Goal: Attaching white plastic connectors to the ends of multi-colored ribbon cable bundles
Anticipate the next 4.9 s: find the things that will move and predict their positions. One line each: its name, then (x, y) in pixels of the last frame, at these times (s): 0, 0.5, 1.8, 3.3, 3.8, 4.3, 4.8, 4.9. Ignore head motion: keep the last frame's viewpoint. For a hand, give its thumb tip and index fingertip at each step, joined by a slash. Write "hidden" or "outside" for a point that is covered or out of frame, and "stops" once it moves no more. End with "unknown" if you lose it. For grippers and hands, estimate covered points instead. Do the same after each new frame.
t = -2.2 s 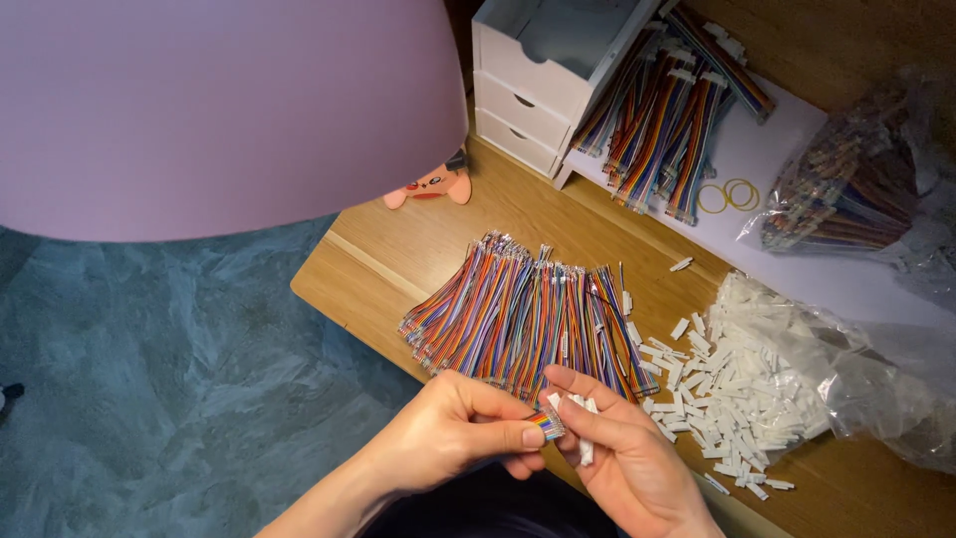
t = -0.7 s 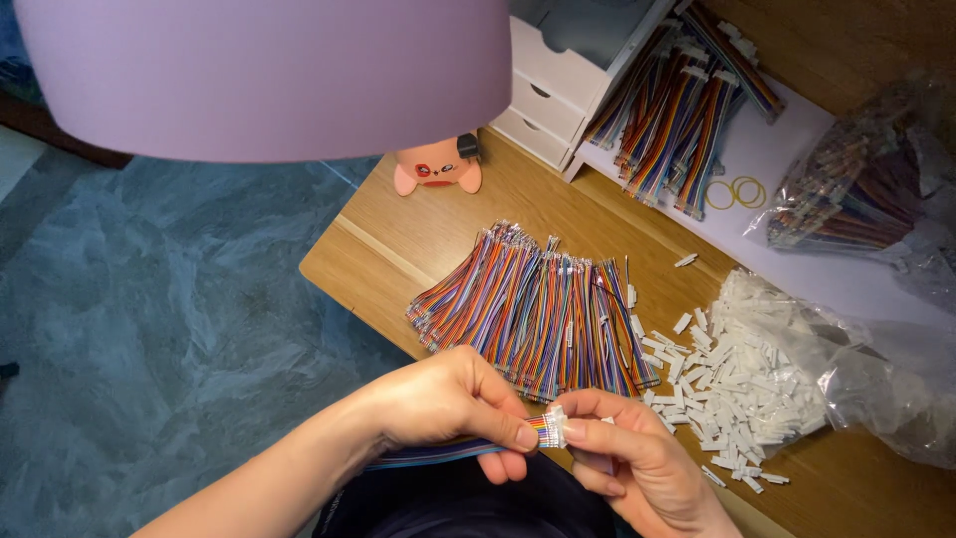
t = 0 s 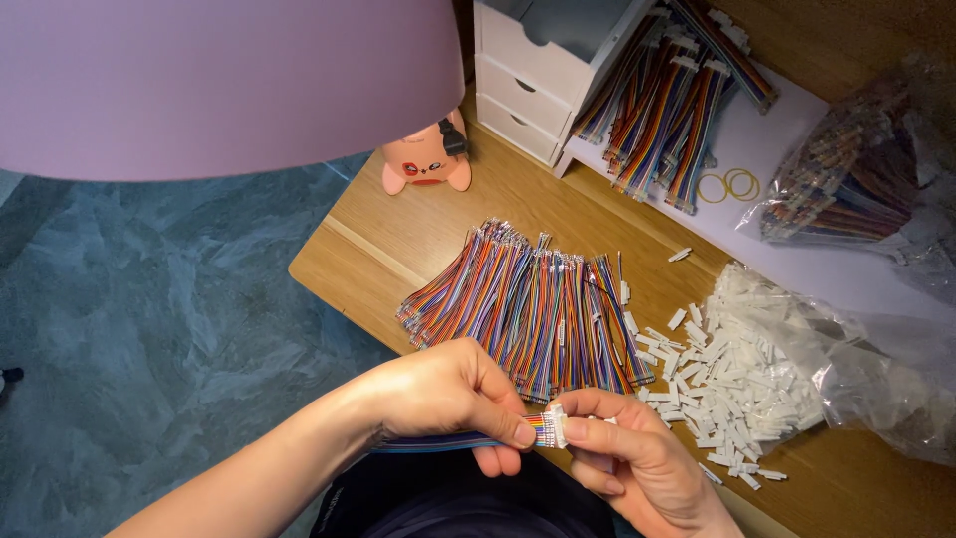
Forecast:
rainbow ribbon cable: (463, 439) (461, 445) (450, 454) (558, 296) hidden hidden hidden hidden
rainbow ribbon cable: hidden hidden hidden hidden hidden (504, 315) (480, 349) (480, 367)
handful of white plastic connectors: (606, 424) (604, 431) (589, 446) (644, 414) (614, 399) (513, 430) (543, 442) (551, 456)
left hand: (528, 442)/(525, 453) (532, 448)/(523, 460) (524, 452)/(511, 463) (529, 305)/(514, 330) (487, 326)/(461, 302) (479, 376)/(458, 388) (499, 366)/(513, 373) (482, 319)/(498, 321)
right hand: (566, 428)/(555, 417) (565, 435)/(551, 425) (534, 442)/(535, 439) (636, 363)/(612, 368) (608, 359)/(581, 351) (486, 382)/(482, 403) (489, 441)/(495, 459) (492, 456)/(490, 470)

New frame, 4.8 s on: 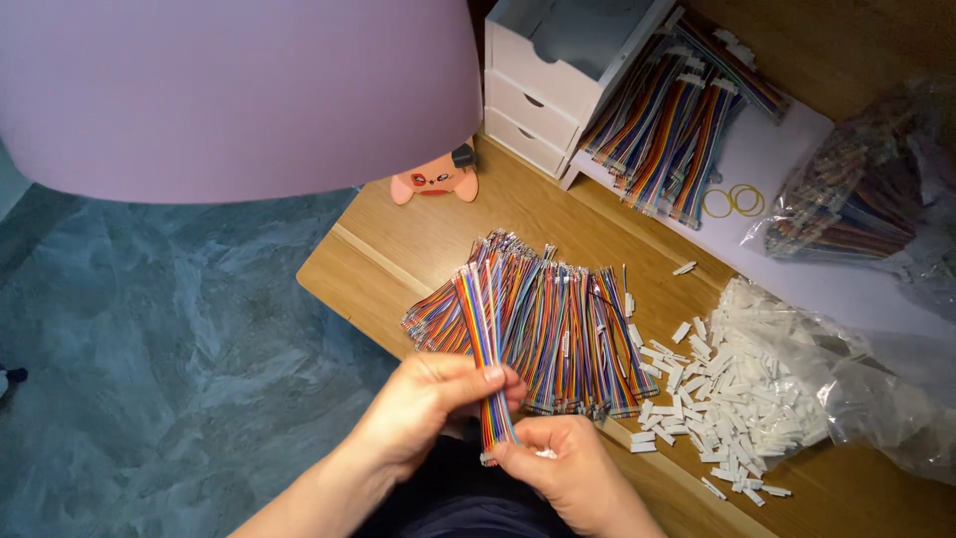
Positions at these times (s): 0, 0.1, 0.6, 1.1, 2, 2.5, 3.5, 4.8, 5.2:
rainbow ribbon cable: (484, 359) (483, 376) (499, 391) (502, 431) (494, 433) (492, 442) (473, 438) (466, 428) (471, 422)
handful of white plastic connectors: (545, 453) (552, 467) (575, 475) (581, 459) (591, 433) (589, 424) hidden (611, 419) (602, 427)
left hand: (503, 376)/(516, 383) (486, 329)/(502, 331) (504, 311)/(522, 313) (559, 397)/(565, 404) (556, 419)/(560, 431) (550, 425)/(554, 440) (547, 441)/(541, 453) (548, 430)/(524, 441) (536, 427)/(514, 454)
right hand: (491, 450)/(496, 469) (494, 465)/(491, 480) (513, 480)/(490, 488) (578, 366)/(601, 434) (567, 383)/(550, 370) (560, 414)/(546, 393) (576, 431)/(561, 420) (556, 418)/(552, 413) (548, 421)/(545, 413)

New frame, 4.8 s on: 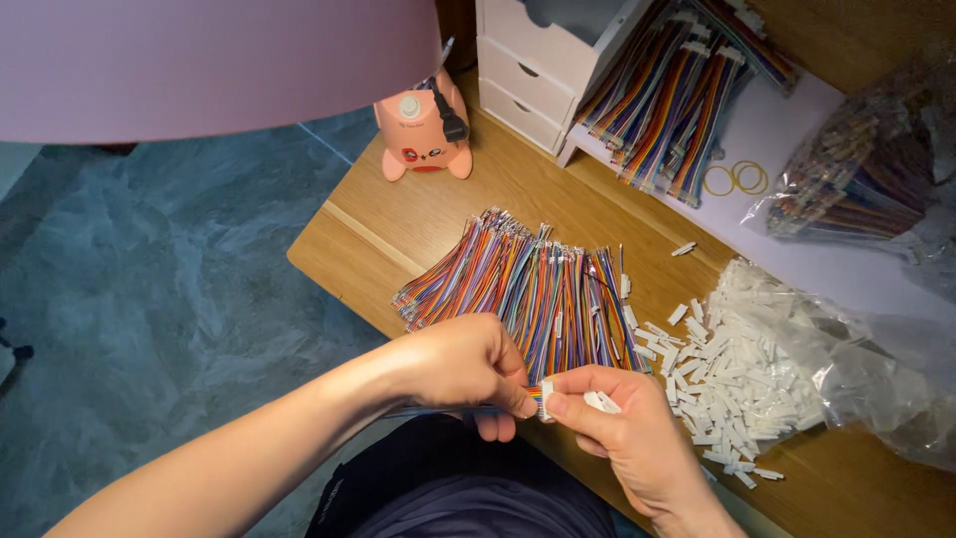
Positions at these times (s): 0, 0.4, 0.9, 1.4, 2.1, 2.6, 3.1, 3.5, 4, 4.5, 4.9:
rainbow ribbon cable: (456, 409) (461, 404) (465, 408) (450, 407) (449, 393) (692, 134) (729, 151) stops
rainbow ribbon cable: hidden hidden hidden hidden hidden hidden hidden (482, 308) (479, 322) (500, 343) (488, 353)
handful of white plastic connectors: (600, 402) (591, 410) (597, 396) (593, 400) (595, 405) (648, 378) (600, 394) (517, 421) (497, 413) (522, 422) (543, 429)
left hand: (534, 412)/(510, 423) (522, 409)/(499, 437) (546, 392)/(516, 418) (536, 390)/(507, 403) (525, 387)/(514, 408) (677, 155)/(646, 91) (451, 365)/(432, 337) (454, 361)/(431, 335) (460, 360)/(449, 390) (505, 402)/(531, 402) (494, 305)/(509, 310)
right hand: (545, 400)/(541, 396) (536, 403)/(534, 395) (549, 385)/(541, 376) (546, 383)/(540, 376) (541, 395)/(539, 385) (652, 327)/(614, 332) (586, 353)/(569, 329) (485, 380)/(470, 378) (460, 371)/(454, 390) (506, 408)/(503, 427) (486, 435)/(486, 448)

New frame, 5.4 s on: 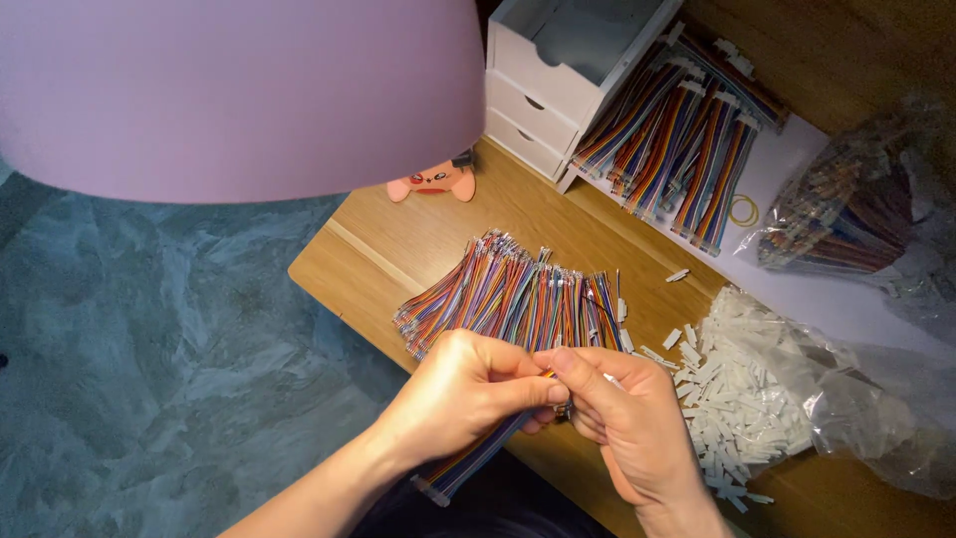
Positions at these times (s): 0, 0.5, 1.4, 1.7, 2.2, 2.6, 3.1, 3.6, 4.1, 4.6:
rainbow ribbon cable: (490, 441) (495, 426) (493, 430) (494, 431) (493, 425) (491, 420) (468, 415) (480, 442) (468, 442) (473, 458)
handful of white plastic connectors: (611, 383) hidden hidden hidden (590, 429) (588, 426) (578, 431) (573, 426) (568, 421) (580, 454)
left hand: (566, 390)/(551, 415) (555, 386)/(563, 397) (554, 389)/(554, 401) (550, 394)/(556, 404) (548, 392)/(553, 402) (544, 387)/(553, 394) (535, 383)/(530, 397) (541, 394)/(547, 412) (532, 413)/(534, 428) (537, 449)/(535, 465)
right hand: (559, 359)/(535, 364) (573, 354)/(553, 379) (571, 363)/(591, 426) (574, 364)/(600, 431) (576, 365)/(591, 447) (571, 371)/(590, 450) (564, 372)/(569, 436) (555, 371)/(572, 424) (552, 399)/(538, 368) (553, 432)/(540, 420)

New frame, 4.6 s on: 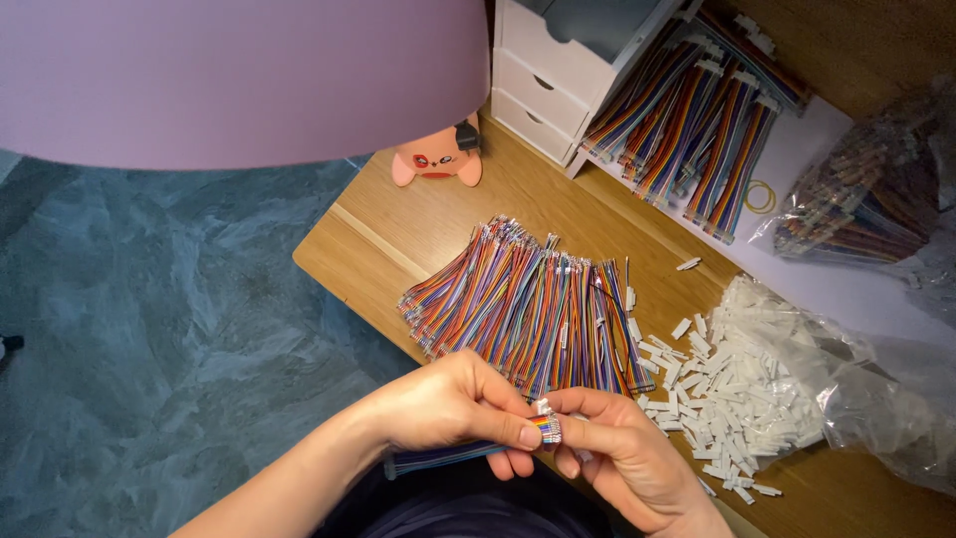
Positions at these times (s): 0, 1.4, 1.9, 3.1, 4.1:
rainbow ribbon cable: (471, 450) (460, 429) (457, 439) (511, 399) (770, 95)
handful of white plastic connectors: (580, 447) (604, 418) (593, 427) (624, 412) (557, 422)
left hand: (536, 442)/(534, 458) (531, 435)/(515, 444) (532, 433)/(505, 445) (499, 409)/(474, 420) (463, 341)/(437, 373)
right hand: (552, 424)/(540, 412) (552, 421)/(545, 418) (534, 426)/(534, 420) (579, 402)/(569, 391) (531, 374)/(509, 367)

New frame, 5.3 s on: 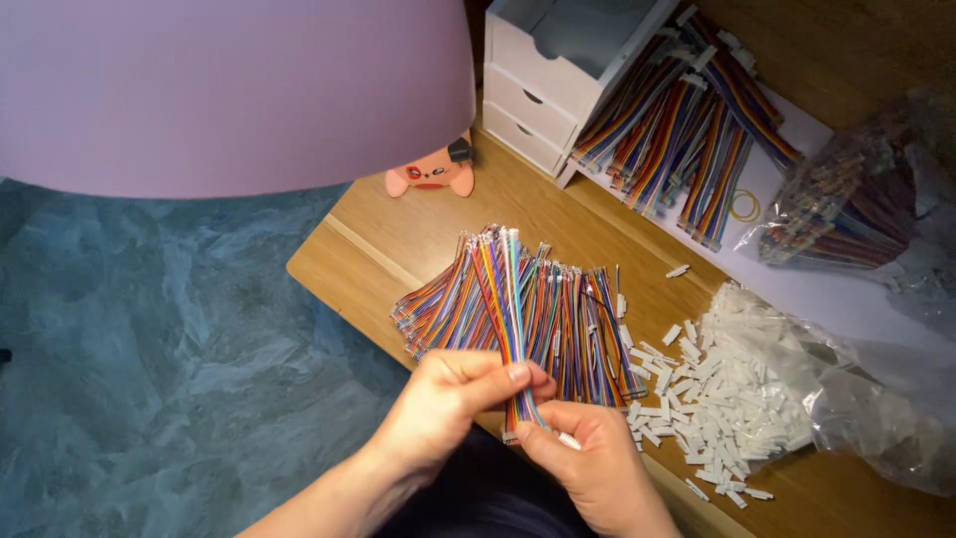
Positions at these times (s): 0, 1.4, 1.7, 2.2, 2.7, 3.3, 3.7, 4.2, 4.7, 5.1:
rainbow ribbon cable: (511, 332) (484, 434) (482, 436) (482, 436) (483, 437) (484, 444) (482, 440) (487, 426) stops
left hand: (528, 372)/(545, 384) (551, 388)/(552, 401) (549, 390)/(550, 403) (550, 391)/(551, 400) (547, 393)/(548, 409) (546, 398)/(553, 408) (552, 403)/(549, 415) (545, 404)/(539, 424) (547, 404)/(541, 426) (542, 402)/(549, 410)
right hand: (517, 427)/(541, 459) (571, 356)/(590, 429) (567, 358)/(588, 424) (566, 362)/(582, 417) (568, 371)/(592, 445) (574, 378)/(599, 456) (566, 378)/(584, 438) (557, 381)/(560, 428) (561, 394)/(559, 413) (572, 390)/(571, 436)

